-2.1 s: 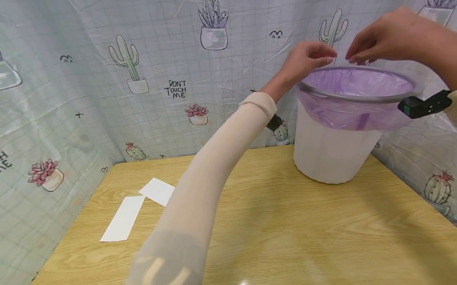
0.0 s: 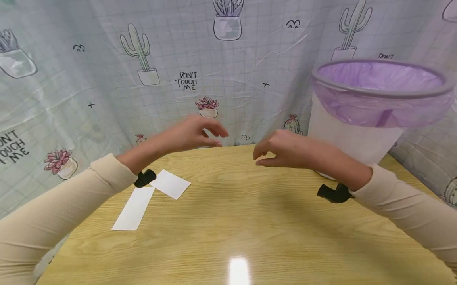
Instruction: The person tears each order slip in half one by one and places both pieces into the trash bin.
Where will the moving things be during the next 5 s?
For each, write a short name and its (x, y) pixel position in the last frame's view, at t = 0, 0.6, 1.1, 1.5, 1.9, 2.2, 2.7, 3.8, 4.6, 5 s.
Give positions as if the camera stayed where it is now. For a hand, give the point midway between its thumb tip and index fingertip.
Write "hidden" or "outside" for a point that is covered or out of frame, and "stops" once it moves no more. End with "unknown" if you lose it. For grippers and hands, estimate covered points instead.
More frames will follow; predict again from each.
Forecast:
short white order slip: (171, 184) (171, 184) (171, 184) (171, 184) (170, 186) (166, 185) (177, 184) (210, 173) (219, 176) (229, 177)
left hand: (223, 141) (193, 166) (176, 176) (166, 185) (160, 186) (157, 186) (172, 194) (208, 177) (216, 172) (223, 166)
right hand: (255, 164) (234, 190) (217, 198) (202, 202) (181, 201) (169, 201) (185, 194) (221, 175) (223, 174) (228, 168)

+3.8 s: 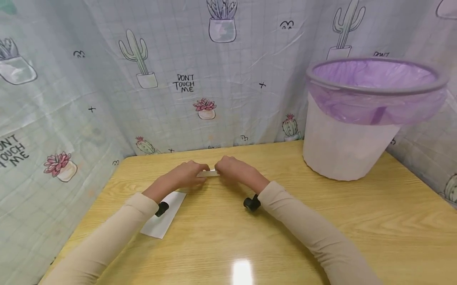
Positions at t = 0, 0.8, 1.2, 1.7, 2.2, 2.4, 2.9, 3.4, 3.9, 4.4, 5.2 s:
short white order slip: (208, 173) (216, 176) (225, 177) (228, 173) (230, 173) (230, 175) (232, 177) (215, 184) (215, 185) (219, 183) (228, 179)
torn half of white order slip: hidden hidden hidden hidden hidden hidden hidden (259, 173) (264, 173) (271, 176) (283, 175)
left hand: (206, 177) (214, 172) (220, 166) (223, 159) (224, 157) (223, 158) (224, 165) (216, 167) (218, 172) (222, 170) (233, 166)
right hand: (219, 175) (220, 174) (225, 168) (229, 162) (231, 160) (232, 161) (236, 164) (250, 158) (256, 160) (262, 163) (273, 164)

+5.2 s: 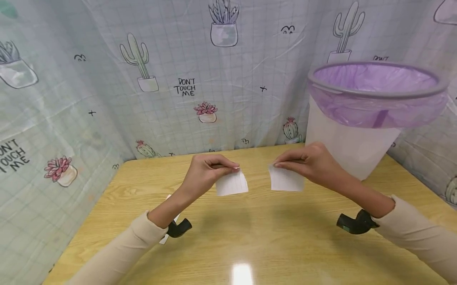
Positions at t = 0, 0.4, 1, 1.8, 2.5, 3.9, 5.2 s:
short white order slip: (231, 183) (233, 180) (243, 166) (258, 153) (263, 155) (296, 121) (319, 101)
torn half of white order slip: (286, 178) (300, 177) (320, 168) (320, 150) (319, 141) (346, 124) (366, 104)
left hand: (236, 170) (239, 168) (248, 154) (263, 138) (271, 140) (306, 107) (329, 84)
right hand: (276, 167) (287, 167) (305, 162) (309, 141) (309, 132) (335, 114) (350, 86)

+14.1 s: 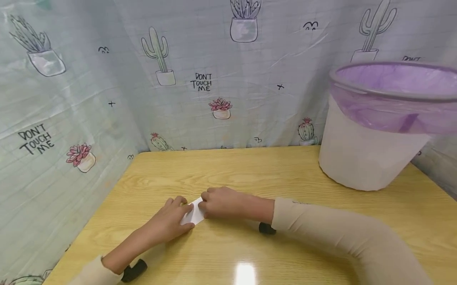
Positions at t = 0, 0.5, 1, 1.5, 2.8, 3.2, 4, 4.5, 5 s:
long white order slip: (193, 212) (197, 209) (210, 204) (231, 208) (255, 190) (262, 188) (268, 181) (269, 179) (271, 182)
left hand: (192, 217) (189, 213) (208, 207) (223, 198) (252, 178) (258, 175) (262, 166) (261, 164) (262, 168)
right hand: (204, 211) (206, 210) (220, 206) (234, 200) (258, 181) (265, 178) (270, 168) (273, 167) (279, 171)

